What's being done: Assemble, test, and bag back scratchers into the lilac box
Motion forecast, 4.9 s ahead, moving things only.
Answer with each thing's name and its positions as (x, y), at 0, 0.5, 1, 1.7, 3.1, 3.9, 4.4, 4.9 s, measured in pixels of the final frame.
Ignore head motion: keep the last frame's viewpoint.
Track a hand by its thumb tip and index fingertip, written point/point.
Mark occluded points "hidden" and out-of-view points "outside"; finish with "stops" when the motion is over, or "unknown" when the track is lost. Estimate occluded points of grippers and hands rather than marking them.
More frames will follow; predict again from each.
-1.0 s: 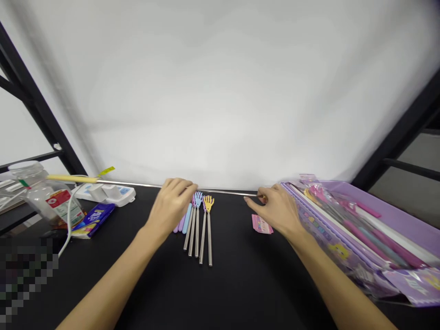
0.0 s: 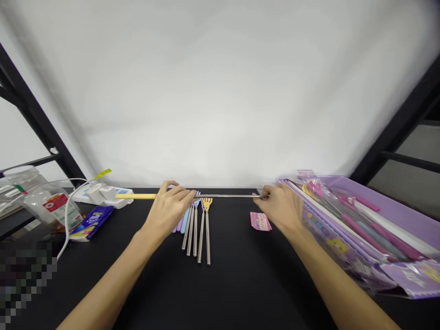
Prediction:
telescopic back scratcher with yellow claw and handle: (206, 196) (225, 197) (223, 202) (214, 193) (180, 197) (220, 203) (213, 183) (216, 193)
left hand: (198, 197)/(197, 196) (196, 199)/(196, 195) (211, 207)/(213, 200) (191, 192)/(191, 192) (210, 199)/(218, 194) (212, 204)/(218, 200) (148, 174)/(152, 173) (190, 192)/(191, 192)
right hand: (259, 196)/(264, 202) (263, 191)/(270, 201) (237, 201)/(244, 209) (239, 197)/(244, 201) (233, 200)/(241, 208) (220, 206)/(228, 208) (275, 188)/(274, 195) (245, 200)/(244, 204)

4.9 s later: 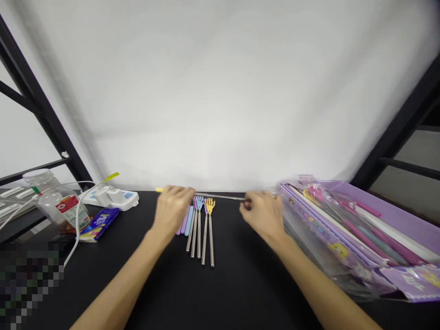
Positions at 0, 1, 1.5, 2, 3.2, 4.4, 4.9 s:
telescopic back scratcher with yellow claw and handle: (219, 196) (213, 187) (219, 187) (219, 206) (223, 201) (232, 209) (221, 195)
left hand: (193, 195)/(195, 195) (157, 183)/(159, 185) (164, 181)/(168, 182) (222, 207)/(218, 215) (218, 207)/(218, 206) (226, 216)/(227, 214) (226, 199)/(232, 208)
right hand: (246, 203)/(246, 207) (268, 191)/(270, 199) (272, 191)/(274, 198) (228, 211)/(220, 204) (282, 188)/(278, 183) unknown

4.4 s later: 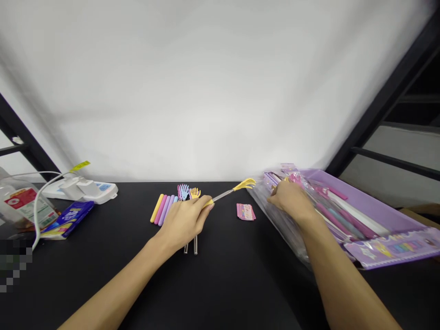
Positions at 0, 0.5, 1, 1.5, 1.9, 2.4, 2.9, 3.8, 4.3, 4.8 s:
telescopic back scratcher with yellow claw and handle: (217, 198) (205, 183) (195, 188) (201, 180) (202, 180) (216, 173) (237, 196) (202, 193) (196, 192) (194, 194)
long clear plastic bag: hidden (260, 214) (221, 221) (200, 199) (202, 201) (191, 199) (182, 196) (181, 189) (174, 183) (177, 185)
left hand: (210, 205)/(212, 203) (209, 188)/(216, 197) (203, 185)/(205, 195) (204, 187)/(211, 189) (196, 182)/(206, 185) (197, 193)/(183, 175) (189, 186)/(171, 167) (202, 189)/(199, 188) (199, 188)/(198, 180) unknown

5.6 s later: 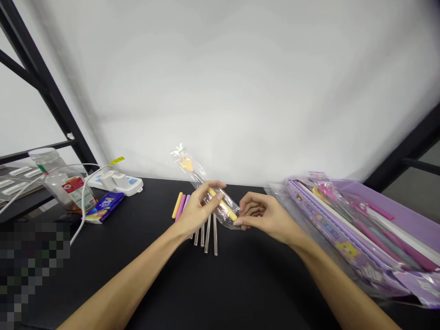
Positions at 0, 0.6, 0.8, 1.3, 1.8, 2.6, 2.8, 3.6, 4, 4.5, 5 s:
telescopic back scratcher with yellow claw and handle: (208, 190) (206, 188) (208, 189) (213, 192) (214, 190) (235, 254) (237, 267) (238, 280) (238, 285) (235, 285) (233, 282)
long clear plastic bag: (206, 188) (206, 187) (207, 191) (213, 191) (211, 186) (241, 251) (242, 262) (243, 269) (243, 272) (240, 273) (239, 268)
small pink label card: (266, 221) (266, 221) (266, 221) (266, 221) (266, 221) (266, 221) (266, 218) (258, 192) (246, 200) (245, 198) (243, 201)
left hand: (226, 196)/(226, 189) (228, 202)/(222, 184) (220, 190)/(213, 179) (224, 191)/(217, 192) (238, 226)/(228, 193) (223, 201)/(213, 177) (230, 212)/(223, 180) (237, 226)/(234, 190) (241, 231)/(237, 189) (241, 232)/(238, 187) (242, 226)/(236, 184)
right hand: (235, 225)/(242, 212) (231, 227)/(240, 216) (235, 223)/(237, 217) (233, 220)/(239, 220) (235, 221)/(237, 213) (256, 213)/(260, 216) (264, 225)/(263, 211) (259, 192)/(252, 191) (247, 196)/(249, 196) (248, 195)/(252, 196) (248, 194)/(246, 195)

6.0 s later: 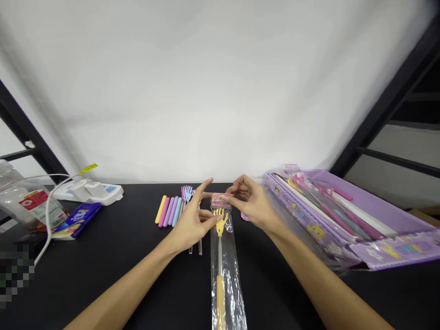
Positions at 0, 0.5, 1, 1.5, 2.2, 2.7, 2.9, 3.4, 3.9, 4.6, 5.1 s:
telescopic back scratcher with yellow claw and handle: (220, 273) (248, 203) (330, 200) (321, 200) (318, 202) stops
metal shaft with yellow claw: (200, 246) (200, 246) (200, 246) (200, 246) (200, 246) (210, 222) (210, 218) (244, 178) (246, 180) (240, 191) (236, 194)
yellow handle grip: (161, 209) (161, 209) (161, 209) (161, 209) (161, 209) (160, 211) (159, 213) (185, 190) (190, 195) (198, 200) (201, 199)
long clear plastic bag: (226, 266) (248, 201) (326, 196) (319, 197) stops
small pink label card: (221, 201) (207, 157) (288, 159) (286, 167) stops
left hand: (223, 215)/(211, 180) (219, 170)/(218, 168) (302, 205)/(305, 197) (295, 209)/(300, 204) (173, 193)/(175, 195) (165, 200)/(164, 199) (164, 205)/(162, 200) (184, 192)/(188, 189) (196, 197)/(203, 190) (203, 201)/(208, 196) (204, 198)/(209, 191)
right hand: (222, 197)/(235, 192) (239, 198)/(241, 193) (319, 193)/(317, 185) (324, 205)/(331, 213) (202, 215)/(207, 213) (208, 219)/(212, 211) (209, 213)/(209, 206) (232, 177)/(235, 178) (237, 177)/(237, 178) (226, 189)/(230, 192) (218, 189)/(219, 189)

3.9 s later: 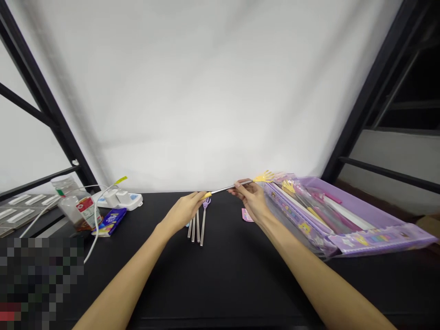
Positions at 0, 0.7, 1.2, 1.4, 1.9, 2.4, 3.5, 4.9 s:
metal shaft with yellow claw: (241, 184) (238, 192) (235, 194) (224, 191) (225, 201) (228, 203) (228, 205) (220, 200)
yellow handle grip: (201, 198) (207, 202) (209, 201) (199, 197) (201, 202) (205, 204) (207, 206) (173, 202)
left hand: (205, 200)/(210, 195) (211, 203)/(215, 199) (211, 201)/(215, 195) (207, 200)/(209, 193) (211, 205)/(209, 203) (213, 206)/(211, 206) (209, 207)/(206, 214) (211, 203)/(208, 202)
right hand: (236, 183)/(237, 184) (228, 192)/(231, 195) (222, 192)/(223, 193) (233, 187)/(233, 189) (226, 200)/(223, 203) (227, 203)/(228, 210) (229, 205)/(231, 210) (231, 204)/(236, 203)

